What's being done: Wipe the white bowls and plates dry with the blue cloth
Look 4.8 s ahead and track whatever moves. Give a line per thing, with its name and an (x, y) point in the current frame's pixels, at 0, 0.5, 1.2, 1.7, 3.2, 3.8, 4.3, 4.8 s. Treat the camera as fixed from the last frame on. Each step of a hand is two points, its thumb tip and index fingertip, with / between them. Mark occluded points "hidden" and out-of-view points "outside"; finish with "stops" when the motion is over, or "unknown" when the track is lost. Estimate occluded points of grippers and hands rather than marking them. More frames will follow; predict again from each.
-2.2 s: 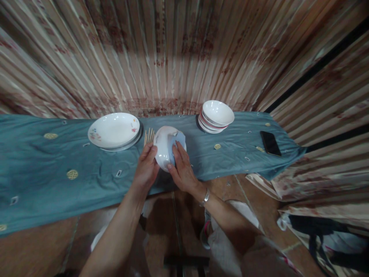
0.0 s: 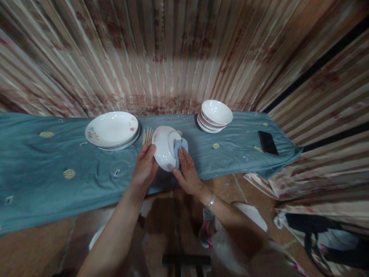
white floral plate: (167, 148) (168, 149) (171, 148) (171, 148) (177, 148) (187, 150) (192, 157) (200, 156)
light blue cloth: (181, 150) (177, 152) (173, 140) (177, 134) hidden (188, 174) (201, 180) (206, 182)
left hand: (157, 144)/(155, 144) (157, 144)/(155, 144) (162, 147)/(161, 145) (164, 148)/(163, 145) (170, 148)/(170, 147) (180, 155)/(183, 154) (199, 174)/(205, 173) (205, 177)/(210, 166)
right hand: (171, 170)/(178, 148) (164, 181)/(175, 152) (164, 164)/(170, 138) (177, 145)/(177, 128) unknown

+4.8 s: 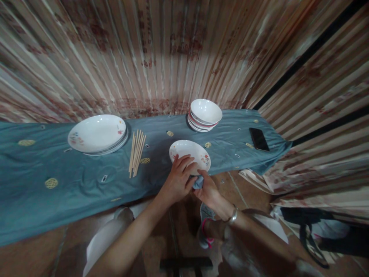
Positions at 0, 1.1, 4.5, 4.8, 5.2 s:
white floral plate: (190, 157) (211, 151) stops
white floral plate: (97, 134) (97, 134) (141, 146) (148, 149) (159, 161)
light blue cloth: (198, 182) (201, 175) (147, 178) (161, 186) (172, 150)
left hand: (195, 177)/(200, 167) (208, 176)/(202, 157) (134, 162)/(117, 151) (138, 162)/(126, 148) (146, 168)/(140, 153)
right hand: (195, 168)/(193, 167) (201, 162)/(200, 163) (154, 159)/(159, 149) (161, 168)/(166, 159) (168, 154)/(171, 139)

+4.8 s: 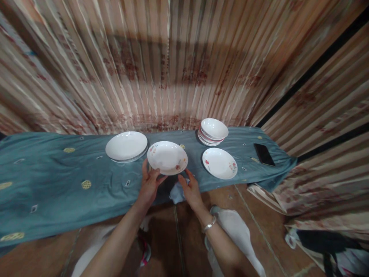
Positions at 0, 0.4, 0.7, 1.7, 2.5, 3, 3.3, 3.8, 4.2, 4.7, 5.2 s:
white floral plate: (167, 158) (176, 169) (176, 168) (178, 166) stops
light blue cloth: (177, 192) (188, 159) (181, 167) (178, 178) (168, 161) (172, 156) (178, 154) (183, 158) (185, 164) (182, 178) (176, 181)
left hand: (160, 169)/(148, 157) (166, 174)/(159, 162) (165, 171)/(159, 162) (162, 165)/(162, 161) (163, 167)/(163, 162) stops
right hand: (178, 175)/(181, 168) (185, 162)/(187, 150) (188, 162)/(184, 155) (181, 180)/(175, 181) (168, 169)/(161, 160) (174, 164)/(167, 156) (178, 164)/(171, 156) (182, 167)/(178, 160) (185, 170)/(182, 165) (185, 177)/(185, 178) (178, 183)/(176, 180)

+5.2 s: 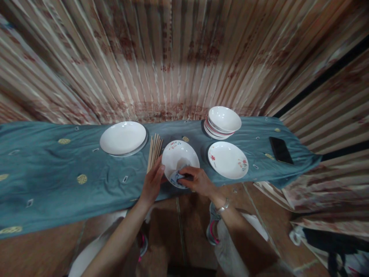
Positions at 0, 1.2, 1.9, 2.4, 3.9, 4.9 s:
light blue cloth: (177, 178) (177, 153) (186, 159) (184, 176) (168, 150) (188, 154)
right hand: (179, 181)/(177, 177) (178, 164)/(173, 154) (186, 167)/(182, 160) (186, 178)/(184, 175) (171, 164)/(165, 148) (191, 159)/(189, 147)

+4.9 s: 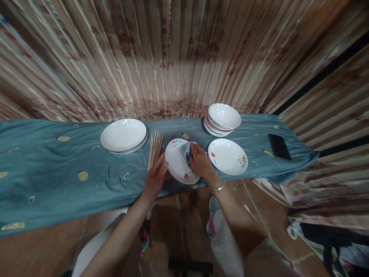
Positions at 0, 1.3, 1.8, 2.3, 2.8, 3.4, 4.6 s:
light blue cloth: (188, 151) (187, 181) (173, 173) (172, 155) (180, 153) (188, 163) (182, 179)
left hand: (168, 161)/(167, 152) (170, 162)/(167, 152) (164, 160)/(166, 153) (175, 167)/(168, 153) stops
right hand: (191, 155)/(189, 144) (186, 181)/(186, 182) (170, 173)/(173, 174) (171, 159)/(169, 152) (180, 155)/(179, 148) (189, 165)/(187, 161) (179, 186)/(178, 178)

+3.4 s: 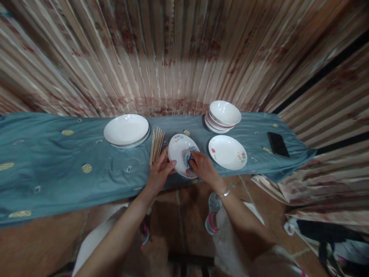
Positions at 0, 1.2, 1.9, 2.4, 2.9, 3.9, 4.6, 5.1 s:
white floral plate: (184, 155) (185, 155) (186, 156) (185, 156) (179, 149) (177, 148) (176, 149) (171, 152)
light blue cloth: (189, 158) (183, 172) (186, 172) (192, 163) (192, 141) (190, 139) (193, 140) (184, 144)
left hand: (177, 161)/(171, 148) (177, 159)/(170, 147) (179, 170)/(170, 146) (184, 169)/(183, 170) (172, 150)/(172, 152) (166, 151)/(165, 152) (163, 153)/(161, 146) (157, 149)/(158, 145)
right hand: (190, 160)/(188, 156) (180, 179)/(179, 172) (190, 175)/(185, 175) (195, 166)/(187, 161) (197, 154)/(190, 136) (194, 142)/(192, 126) (196, 143)/(194, 128) (186, 149)/(184, 131)

